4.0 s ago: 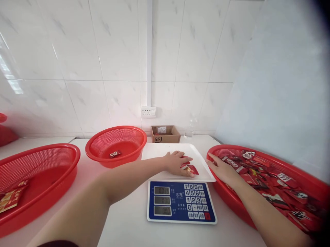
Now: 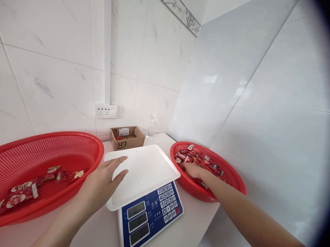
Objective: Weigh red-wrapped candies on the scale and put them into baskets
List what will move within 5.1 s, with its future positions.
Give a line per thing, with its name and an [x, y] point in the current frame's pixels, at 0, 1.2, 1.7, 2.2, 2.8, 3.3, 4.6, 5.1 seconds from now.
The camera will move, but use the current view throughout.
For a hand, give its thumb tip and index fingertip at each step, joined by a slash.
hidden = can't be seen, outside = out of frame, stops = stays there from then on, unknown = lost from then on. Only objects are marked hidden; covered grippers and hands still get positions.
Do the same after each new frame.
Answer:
dark red candy with white label: hidden hidden hidden hidden [161, 162] [143, 162] [140, 167] [140, 167]
red and gold patterned candy: hidden hidden hidden hidden [166, 165] [148, 158] stops
right hand: [180, 173]/[180, 173] [191, 180]/[190, 176] [192, 170]/[188, 169] [189, 168]/[188, 169] [155, 155]/[156, 155] [143, 148]/[142, 146] [171, 149]/[169, 147] [177, 165]/[176, 167]

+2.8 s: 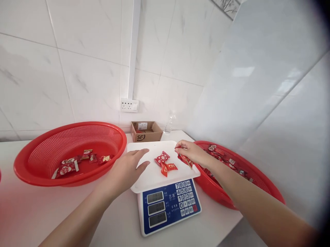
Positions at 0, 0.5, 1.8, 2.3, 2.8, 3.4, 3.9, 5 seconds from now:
dark red candy with white label: [183, 157] [164, 155] [161, 159] stops
red and gold patterned candy: [187, 161] [170, 152] stops
right hand: [176, 150]/[176, 150] [164, 142]/[162, 140] [191, 146]/[189, 144] [197, 164]/[194, 166] [199, 161]/[198, 160] [203, 156]/[200, 154] [202, 155]/[201, 157] unknown

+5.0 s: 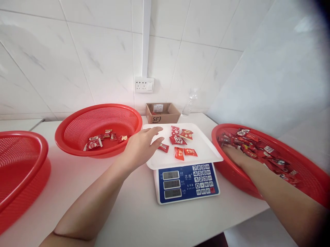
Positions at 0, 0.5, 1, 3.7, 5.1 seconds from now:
dark red candy with large white characters: hidden hidden [233, 135] [221, 140] [221, 140]
left hand: [161, 137]/[162, 130] [161, 137]/[162, 129] [162, 138]/[162, 130] [190, 129]/[185, 126] [164, 129]/[159, 123]

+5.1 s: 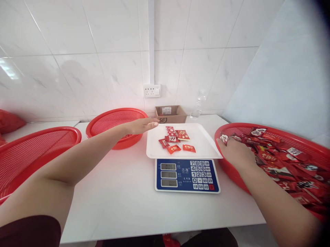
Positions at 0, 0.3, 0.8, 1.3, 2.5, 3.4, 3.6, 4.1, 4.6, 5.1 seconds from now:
small dark red candy: [164, 143] [164, 143] [164, 143] [164, 143] [164, 143] [164, 142] [164, 140] [153, 100] [158, 111] [211, 131]
dark red candy with large white characters: [224, 139] [224, 139] [224, 139] hidden [224, 139] [224, 139] [225, 139] [225, 139] [220, 139] [215, 139]
left hand: [158, 124]/[159, 121] [163, 126]/[163, 123] [168, 130]/[169, 126] [167, 130]/[168, 127] [168, 132]/[168, 128] [164, 147]/[166, 143] [162, 145]/[162, 143] [157, 105]/[153, 106] [162, 109]/[163, 110] [210, 132]/[212, 132]

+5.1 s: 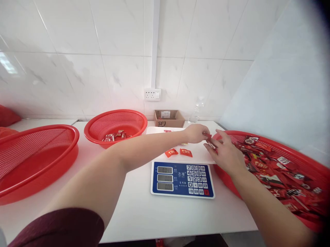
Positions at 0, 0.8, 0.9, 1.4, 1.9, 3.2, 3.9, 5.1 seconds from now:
small dark red candy: [208, 137] [218, 140] [217, 141] [217, 142] [218, 142] hidden hidden hidden
left hand: [207, 138]/[209, 138] [210, 136]/[212, 132] [197, 130]/[199, 125] [137, 122]/[135, 117] [125, 135]/[123, 129] unknown

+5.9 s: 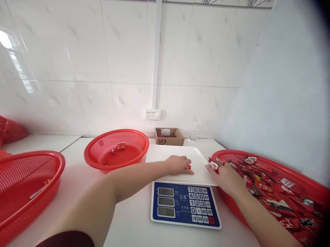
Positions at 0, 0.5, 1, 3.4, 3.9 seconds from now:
dark red candy with large white characters: [213, 165] [213, 166] [210, 164] [174, 171] [174, 171]
left hand: [195, 174]/[188, 168] [141, 151]/[138, 146] unknown

